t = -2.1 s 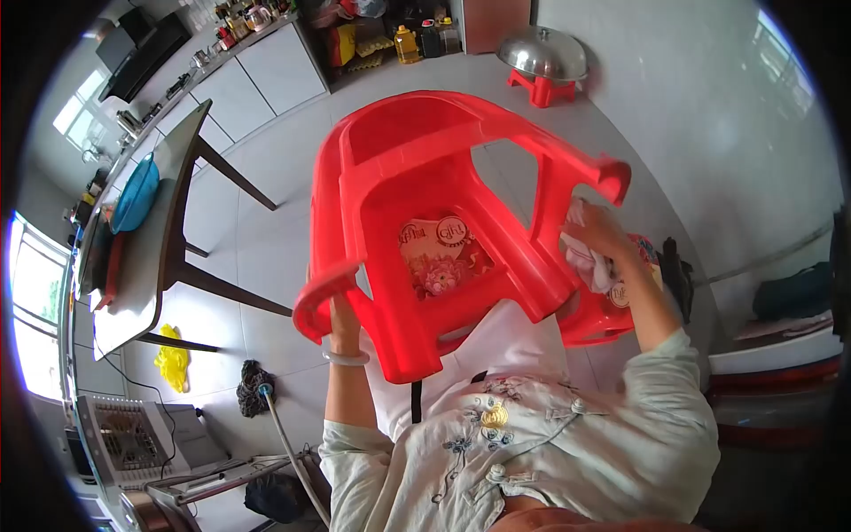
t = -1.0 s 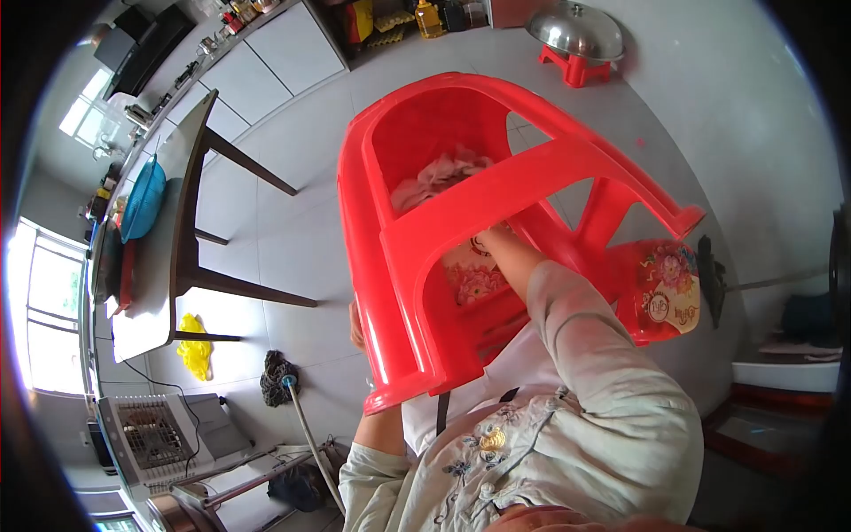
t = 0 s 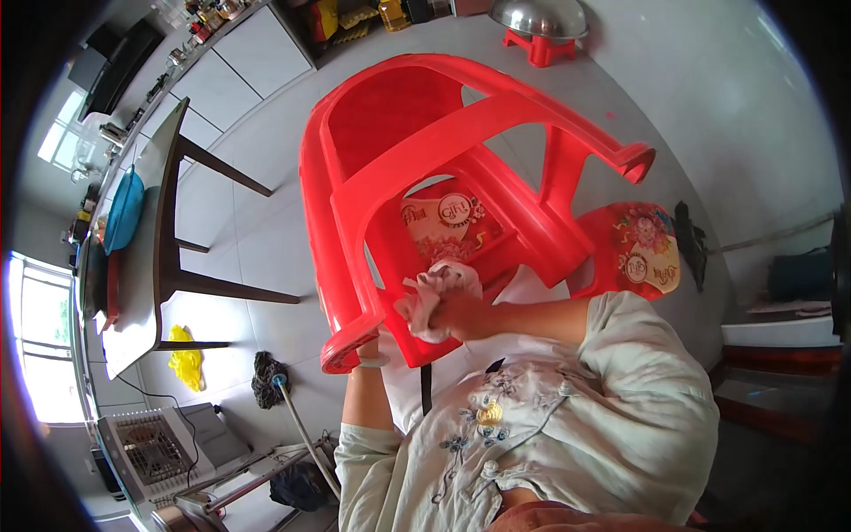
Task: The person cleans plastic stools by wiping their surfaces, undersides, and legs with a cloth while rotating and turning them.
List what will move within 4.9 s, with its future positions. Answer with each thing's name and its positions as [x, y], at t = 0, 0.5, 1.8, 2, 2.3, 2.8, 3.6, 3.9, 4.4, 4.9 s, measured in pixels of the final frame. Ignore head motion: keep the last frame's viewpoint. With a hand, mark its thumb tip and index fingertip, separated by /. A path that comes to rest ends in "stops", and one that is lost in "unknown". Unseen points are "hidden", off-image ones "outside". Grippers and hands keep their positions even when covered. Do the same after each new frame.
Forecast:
tall red plastic stool: [439, 186] [441, 182] [441, 186] [438, 182] [444, 179] [441, 184] [428, 190] [435, 181] [442, 184] [476, 155]
pink and white cloth: [439, 293] [469, 161] [458, 266] [518, 223] [536, 175] [494, 202] [431, 260] [439, 258] [426, 275] [380, 217]
left hand: [336, 267]/[345, 265] [344, 271]/[345, 266] [347, 268]/[353, 269] [349, 271]/[353, 270] [351, 272]/[355, 270] [352, 271]/[357, 265] [360, 269]/[344, 261] [369, 267]/[351, 262] [367, 266]/[346, 252] [351, 257]/[330, 219]
right hand: [446, 325]/[437, 323] [456, 182]/[447, 168] [466, 299]/[447, 277] [536, 247]/[536, 220] [552, 208]/[547, 193] [519, 209]/[507, 187] [392, 210]/[391, 194] [406, 292]/[403, 272] [391, 320]/[393, 284] [392, 265]/[387, 231]

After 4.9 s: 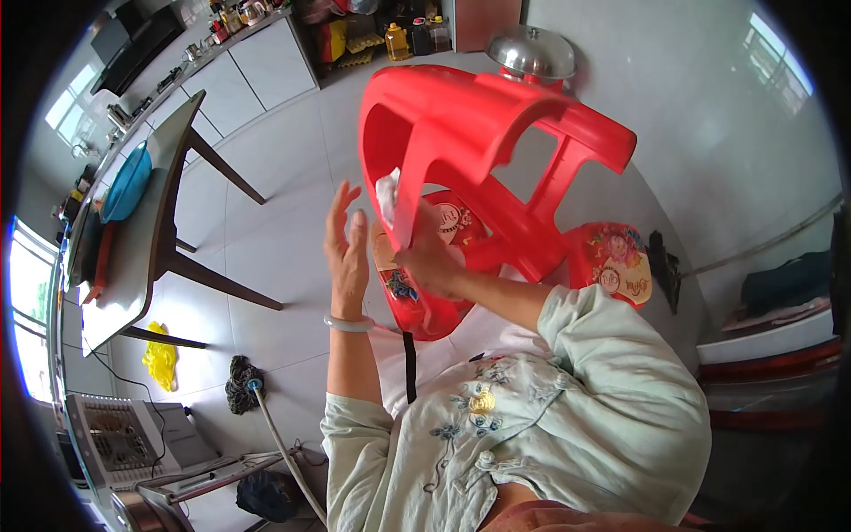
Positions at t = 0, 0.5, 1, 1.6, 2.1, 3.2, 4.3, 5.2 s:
tall red plastic stool: [472, 153] [470, 118] [388, 165] [426, 184] [434, 178] [436, 187] [432, 190] [439, 185]
pink and white cloth: [388, 197] [461, 52] [461, 146] [511, 177] [513, 208] [440, 211] [435, 210] [429, 300]
left hand: [369, 214]/[352, 186] [387, 263]/[395, 258] [340, 275]/[338, 261] [344, 240]/[334, 221] [315, 269]/[336, 240] [367, 264]/[376, 269] [359, 271]/[365, 273] [368, 267]/[377, 272]
right hand: [394, 240]/[393, 210] [516, 73]/[507, 72] [537, 68]/[516, 57] [556, 147]/[539, 136] [556, 182]/[529, 173] [451, 202]/[449, 190] [433, 187]/[430, 178] [421, 336]/[404, 310]

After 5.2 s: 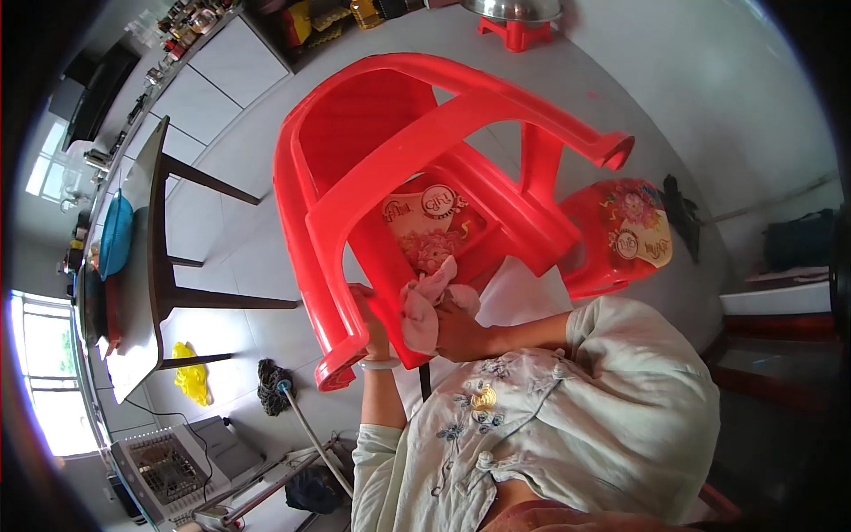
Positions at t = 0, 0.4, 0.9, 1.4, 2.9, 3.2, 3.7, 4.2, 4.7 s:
tall red plastic stool: [419, 180] [419, 181] [421, 182] [422, 184] [418, 174] [414, 177] [426, 191] [427, 190] [407, 199]
pink and white cloth: [431, 303] [431, 213] [488, 221] [426, 299] [432, 233] [438, 233] [321, 282] [406, 121] [521, 80]
left hand: [356, 289]/[367, 291] [355, 290]/[367, 292] [357, 292]/[372, 295] [368, 288]/[377, 293] [363, 289]/[373, 292] [367, 287]/[370, 285] [383, 279]/[359, 266] [383, 274]/[365, 269] [387, 282]/[366, 278]
right hand: [428, 342]/[406, 320] [454, 223]/[448, 210] [522, 263]/[520, 248] [435, 333]/[423, 318] [459, 256]/[446, 249] [476, 230]/[459, 211] [317, 277]/[279, 253] [392, 106]/[397, 78] [514, 32]/[513, 21]

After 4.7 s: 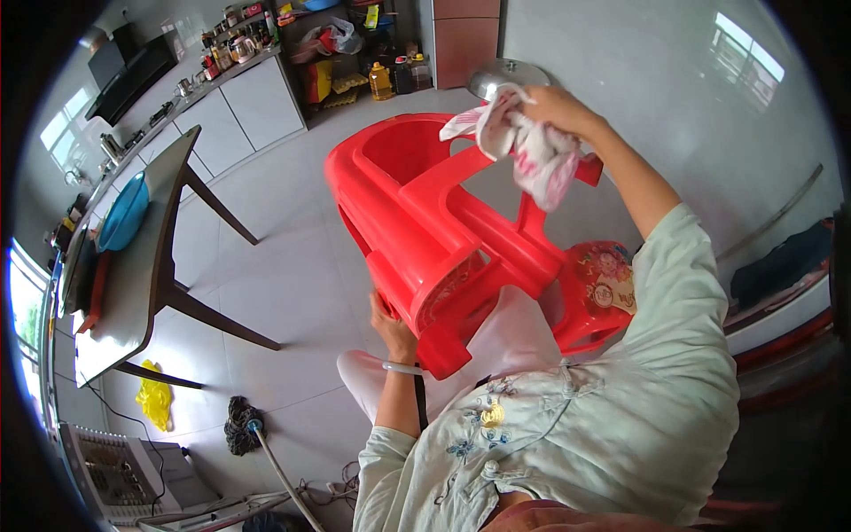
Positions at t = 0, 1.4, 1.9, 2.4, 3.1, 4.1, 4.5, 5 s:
tall red plastic stool: [439, 219] [417, 180] [411, 205] [446, 148] [511, 133] [512, 115] stops
pink and white cloth: [525, 144] [561, 177] [531, 222] [551, 223] stops
left hand: [409, 291]/[390, 288] [301, 235]/[319, 215] [337, 271]/[346, 263] [326, 216]/[331, 202] [513, 159]/[511, 152] [533, 159]/[530, 155] [531, 161]/[528, 157] [521, 161]/[518, 157]
right hand: [525, 109]/[524, 102] [542, 143]/[527, 130] [519, 213]/[509, 193] [540, 209]/[542, 190] [543, 205]/[553, 181] [543, 205]/[554, 181] [538, 204]/[552, 179] [538, 199]/[551, 175]

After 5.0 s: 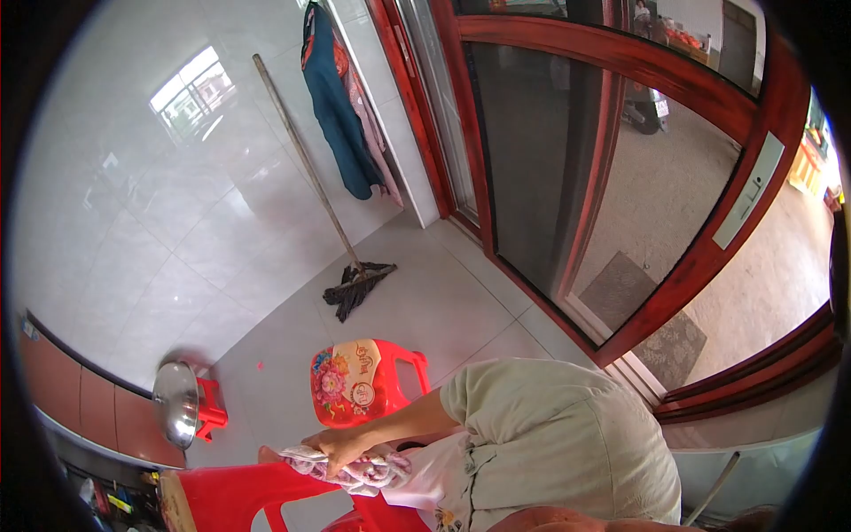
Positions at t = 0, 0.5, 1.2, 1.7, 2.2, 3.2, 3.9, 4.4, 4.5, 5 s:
tall red plastic stool: [253, 503] outside outside outside outside [388, 506] [372, 521] outside outside outside
pink and white cloth: [352, 469] [345, 469] [332, 495] [311, 530] [377, 490] [394, 496] [397, 492] [395, 491] [392, 490] [387, 491]
left hand: [300, 498]/[291, 489] outside outside outside outside [320, 471]/[300, 467] [337, 516]/[313, 512] outside outside outside
right hand: [331, 480]/[303, 460] [325, 483]/[302, 474] [300, 513]/[283, 509] [307, 525]/outside [363, 494]/[356, 485] [388, 507]/[357, 486] [389, 502]/[353, 483] [380, 502]/[352, 485] [383, 499]/[357, 486] [385, 494]/[358, 487]

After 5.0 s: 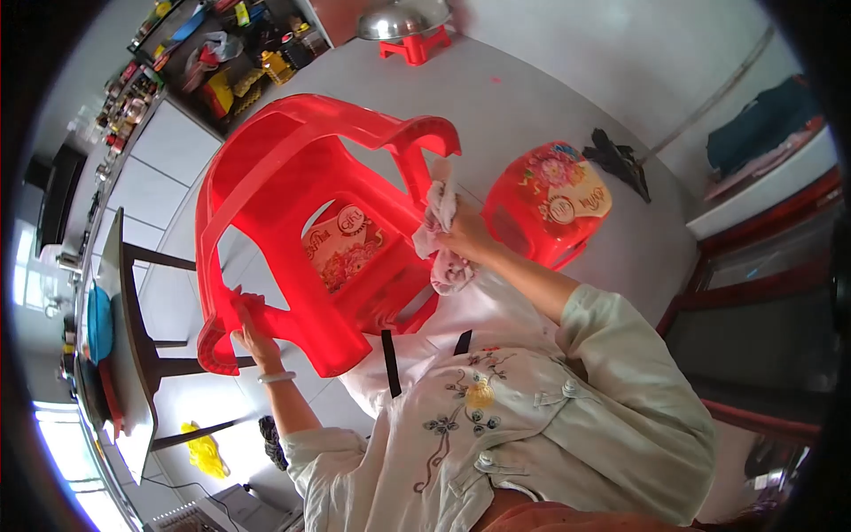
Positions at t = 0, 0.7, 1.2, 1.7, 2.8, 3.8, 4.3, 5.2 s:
tall red plastic stool: [319, 226] [295, 213] [293, 210] [295, 210] [292, 204] [285, 199] [334, 179] [538, 101]
pink and white cloth: [443, 237] [338, 214] [364, 218] [357, 234] [350, 340] [328, 264] [302, 121] [648, 241]
left hand: [237, 303]/[242, 289] [242, 302]/[251, 301] [246, 303]/[248, 298] [246, 303]/[249, 299] [250, 300]/[257, 298] [321, 277]/[291, 267] [299, 266]/[304, 258] [466, 130]/[439, 111]
right hand: [439, 235]/[438, 201] [324, 204]/[305, 183] [328, 193]/[315, 178] [330, 222]/[321, 210] [374, 349]/[358, 350] [244, 165]/[241, 187] [344, 106]/[316, 114] [639, 199]/[635, 194]

